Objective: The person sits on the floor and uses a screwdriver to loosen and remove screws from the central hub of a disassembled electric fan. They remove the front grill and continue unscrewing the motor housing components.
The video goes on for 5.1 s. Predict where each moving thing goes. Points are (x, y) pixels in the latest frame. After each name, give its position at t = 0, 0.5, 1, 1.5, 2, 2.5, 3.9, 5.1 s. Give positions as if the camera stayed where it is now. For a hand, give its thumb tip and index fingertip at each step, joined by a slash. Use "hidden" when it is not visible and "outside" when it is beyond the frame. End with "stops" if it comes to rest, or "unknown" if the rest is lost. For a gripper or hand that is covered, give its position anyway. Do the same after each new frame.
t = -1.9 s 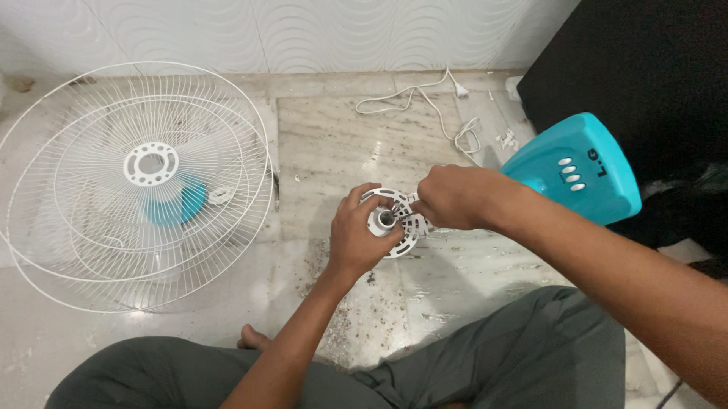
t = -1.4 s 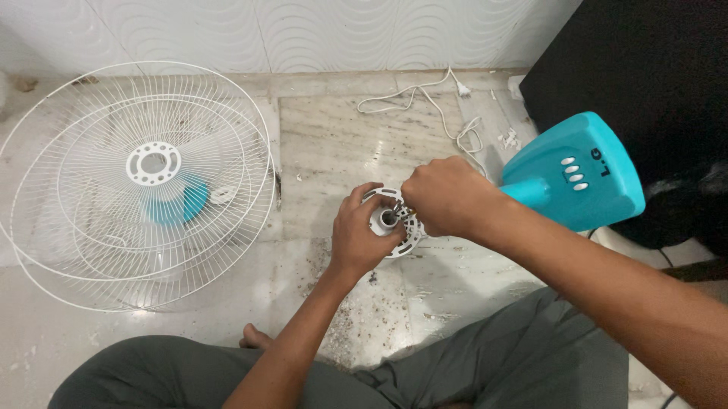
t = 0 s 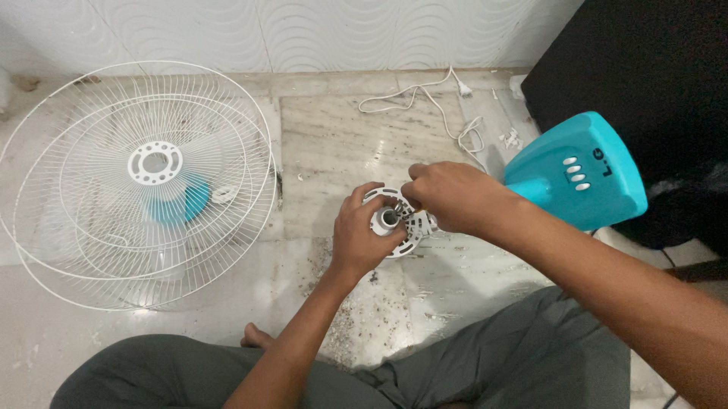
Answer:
yellow-handled screwdriver: (409, 211) (410, 212) (411, 212) (408, 212) (410, 210) (470, 224) (453, 236) (455, 238)
teal fan stand with white motor housing: (523, 191) (524, 188) (523, 190) (523, 190) (522, 193) (506, 202) stops
right hand: (428, 209)/(419, 205) (422, 212)/(431, 208) (424, 221)/(408, 206) (424, 208)/(432, 204) (436, 205)/(420, 202) (459, 228)/(465, 212) (438, 231)/(441, 221) (443, 232)/(446, 222)

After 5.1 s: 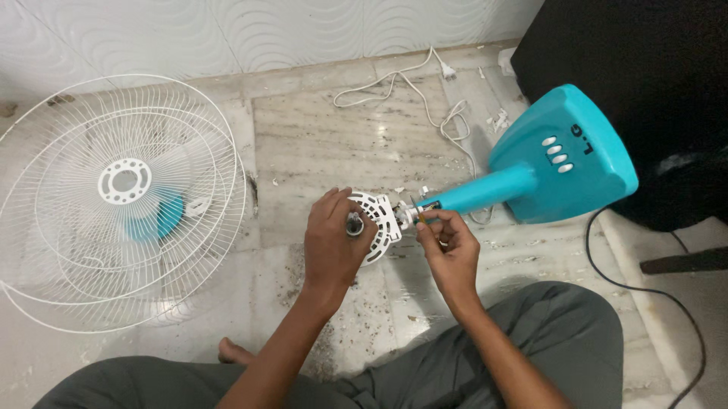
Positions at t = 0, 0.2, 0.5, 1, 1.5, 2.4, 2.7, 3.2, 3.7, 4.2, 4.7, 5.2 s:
yellow-handled screwdriver: (433, 233) (430, 238) (431, 243) (433, 250) (435, 247) (436, 247) (438, 247) (437, 245) (435, 224) (438, 240) (409, 232) (399, 224)
stacked white wire fan grilles with blade: (121, 203) (121, 203) (121, 203) (121, 203) (114, 201) (73, 185) stops
left hand: (366, 217)/(357, 211) (368, 221)/(358, 213) (374, 219)/(369, 212) (305, 190)/(311, 193) (274, 220)/(271, 225) (230, 218)/(226, 220) (224, 218)/(221, 220) (233, 218)/(225, 215) (314, 215)/(307, 206) (375, 268)/(325, 199) (372, 260)/(337, 195) (374, 258)/(336, 195)
right hand: (420, 227)/(423, 217) (412, 229)/(418, 221) (407, 234)/(410, 228) (406, 238)/(410, 237) (411, 237)/(415, 238) (411, 238)/(416, 241) (412, 239)/(416, 240) (413, 237)/(416, 239) (427, 233)/(437, 215) (422, 240)/(426, 223) (394, 228)/(401, 226) (381, 217)/(388, 221)

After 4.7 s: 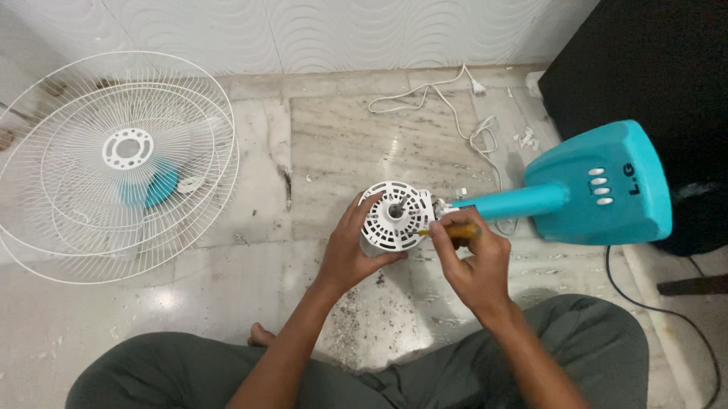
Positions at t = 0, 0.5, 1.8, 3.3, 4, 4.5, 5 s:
yellow-handled screwdriver: (450, 232) (440, 224) (407, 194) (412, 206) (418, 212) (424, 212) (425, 217)
left hand: (406, 259)/(378, 193) (407, 257)/(376, 194) (413, 247)/(372, 194) (421, 242)/(380, 188) (408, 230)/(390, 200) (406, 233)/(392, 201) (414, 245)/(391, 193)
right hand: (437, 227)/(443, 226) (423, 216)/(428, 221) (394, 210)/(400, 206) (392, 212)/(410, 217) (402, 219)/(407, 220) (403, 210)/(410, 214) (404, 223)/(415, 219)

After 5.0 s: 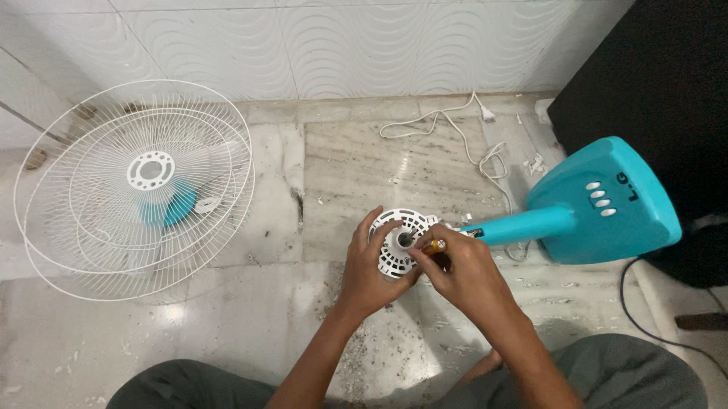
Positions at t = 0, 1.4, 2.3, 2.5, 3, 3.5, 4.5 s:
left hand: (421, 273)/(399, 221) (419, 281)/(376, 217) (421, 278)/(373, 216) stops
right hand: (412, 253)/(422, 249) (420, 251)/(433, 247) (424, 246)/(448, 243) (418, 255)/(436, 246) (413, 236)/(429, 234) (413, 253)/(425, 248) (419, 246)/(435, 241)

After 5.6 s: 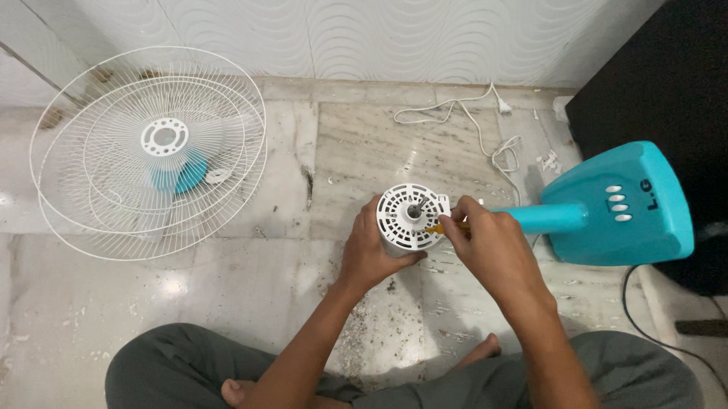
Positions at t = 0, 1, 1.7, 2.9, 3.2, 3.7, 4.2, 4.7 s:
yellow-handled screwdriver: (444, 229) (443, 227) (431, 227) stops
right hand: (442, 218)/(456, 219) (426, 224)/(454, 217) (431, 228)/(432, 220) (436, 224)/(423, 211) (425, 211)/(449, 215) (426, 224)/(434, 218) (418, 228)/(427, 207) (424, 221)/(440, 222)

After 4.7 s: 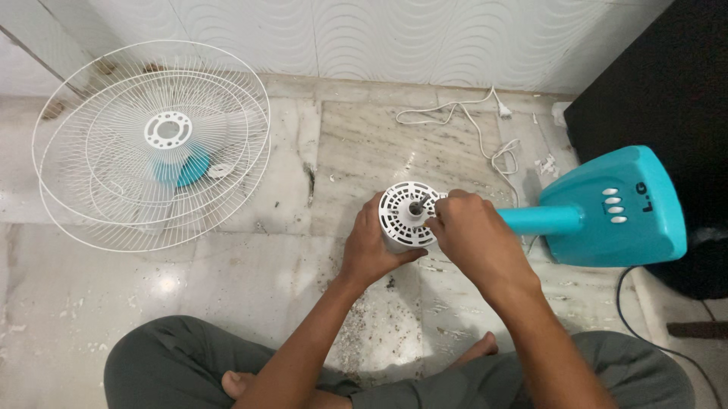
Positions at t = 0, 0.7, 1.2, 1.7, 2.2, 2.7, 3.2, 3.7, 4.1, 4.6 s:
left hand: (425, 256)/(385, 192) (427, 256)/(386, 191) (428, 256)/(387, 191) (422, 238)/(407, 212) (418, 235)/(410, 224) stops
right hand: (428, 220)/(444, 222) (422, 220)/(442, 215) (436, 226)/(441, 227) (433, 235)/(433, 208) (437, 223)/(446, 226) (439, 232)/(425, 218) (434, 222)/(441, 219) (433, 232)/(427, 218) (432, 215)/(449, 217) (434, 233)/(423, 223)

